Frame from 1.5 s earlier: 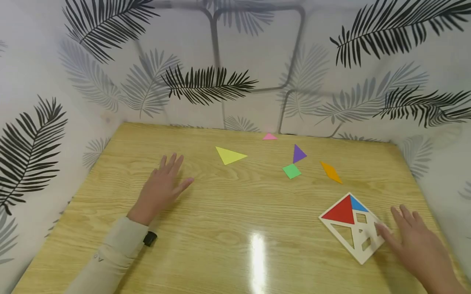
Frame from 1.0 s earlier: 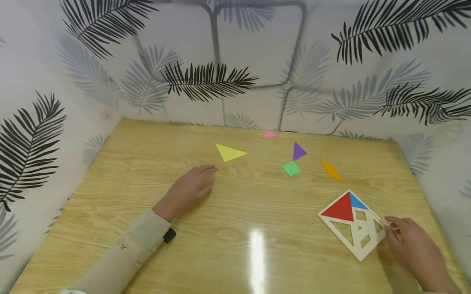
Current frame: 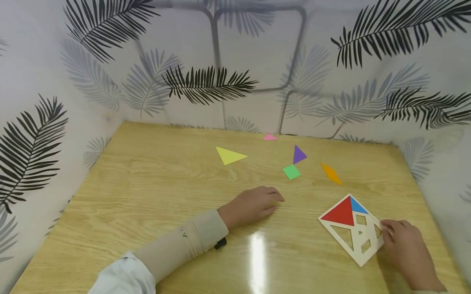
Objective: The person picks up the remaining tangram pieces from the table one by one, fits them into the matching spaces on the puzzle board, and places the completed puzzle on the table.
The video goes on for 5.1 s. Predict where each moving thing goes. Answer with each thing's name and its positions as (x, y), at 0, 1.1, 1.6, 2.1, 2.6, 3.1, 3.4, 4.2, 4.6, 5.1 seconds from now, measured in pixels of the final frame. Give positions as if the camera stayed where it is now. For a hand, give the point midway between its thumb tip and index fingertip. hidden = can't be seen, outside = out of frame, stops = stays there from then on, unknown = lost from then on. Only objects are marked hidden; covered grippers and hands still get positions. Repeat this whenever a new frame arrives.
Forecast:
wooden tangram puzzle board: (353, 228) (345, 227) (340, 228) (333, 227) (325, 224) (308, 221) (297, 220) (274, 218) (273, 218) (270, 214)
left hand: (277, 200) (318, 218) (314, 222) (306, 225) (296, 225) (281, 220) (271, 220) (250, 226) stops
right hand: (371, 221) (364, 218) (358, 216) (350, 213) (338, 208) (320, 201) (308, 199) (283, 194) (281, 193) (281, 189)

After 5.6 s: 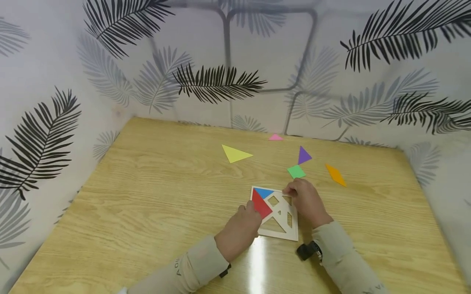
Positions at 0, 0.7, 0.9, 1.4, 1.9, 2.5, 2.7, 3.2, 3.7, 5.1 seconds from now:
large yellow triangle piece: (235, 154) (235, 154) (235, 154) (235, 154) (235, 154) (235, 154) (235, 154) (235, 154) (235, 154) (253, 148)
left hand: (255, 223) (254, 224) (255, 225) (265, 196) stops
right hand: (285, 189) (284, 190) (284, 189) (284, 188) (283, 188) (270, 171) (267, 162) (256, 152) (243, 151) (254, 153)

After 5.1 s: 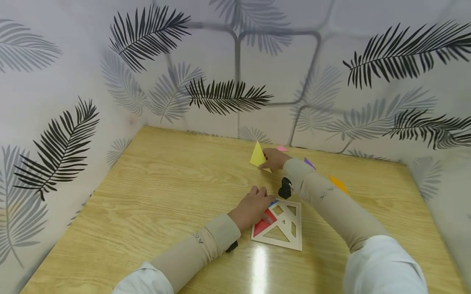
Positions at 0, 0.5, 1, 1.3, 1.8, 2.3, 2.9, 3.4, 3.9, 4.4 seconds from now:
large yellow triangle piece: (258, 157) (274, 155) (295, 163) (301, 169) (306, 187) (301, 206) (296, 224) (288, 230) (282, 232) (278, 233)
right hand: (260, 162) (270, 159) (288, 162) (296, 163) (303, 177) (303, 197) (295, 211) (288, 217) (283, 222) (281, 223)

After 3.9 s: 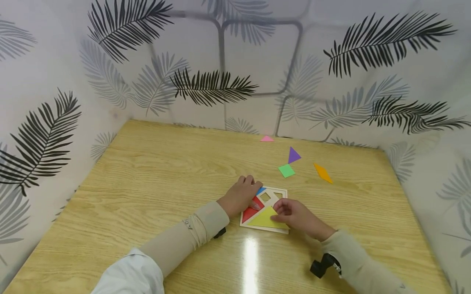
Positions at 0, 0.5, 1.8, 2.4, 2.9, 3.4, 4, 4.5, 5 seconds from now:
right hand: (270, 209) (268, 210) (266, 208) (266, 208) (266, 208) (263, 207) (265, 205) (300, 181) (317, 170)

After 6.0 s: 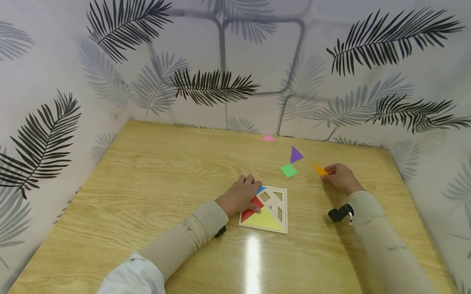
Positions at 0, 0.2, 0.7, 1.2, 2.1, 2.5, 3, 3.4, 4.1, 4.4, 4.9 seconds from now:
orange parallelogram piece: (322, 171) (322, 174) (323, 177) (324, 184) (308, 187) (297, 194) (287, 199) (283, 200) (281, 206) (280, 208) (280, 212)
right hand: (317, 172) (317, 174) (317, 175) (319, 178) (303, 180) (291, 185) (284, 190) (283, 194) (281, 200) (280, 202) (280, 204)

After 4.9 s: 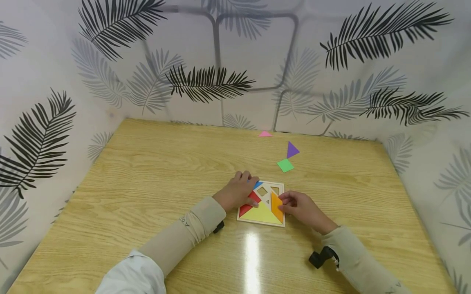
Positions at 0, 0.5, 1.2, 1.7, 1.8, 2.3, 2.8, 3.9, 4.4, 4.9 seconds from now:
right hand: (276, 199) (277, 200) (278, 201) (277, 201) (278, 201) (277, 201) (279, 189) (285, 165) stops

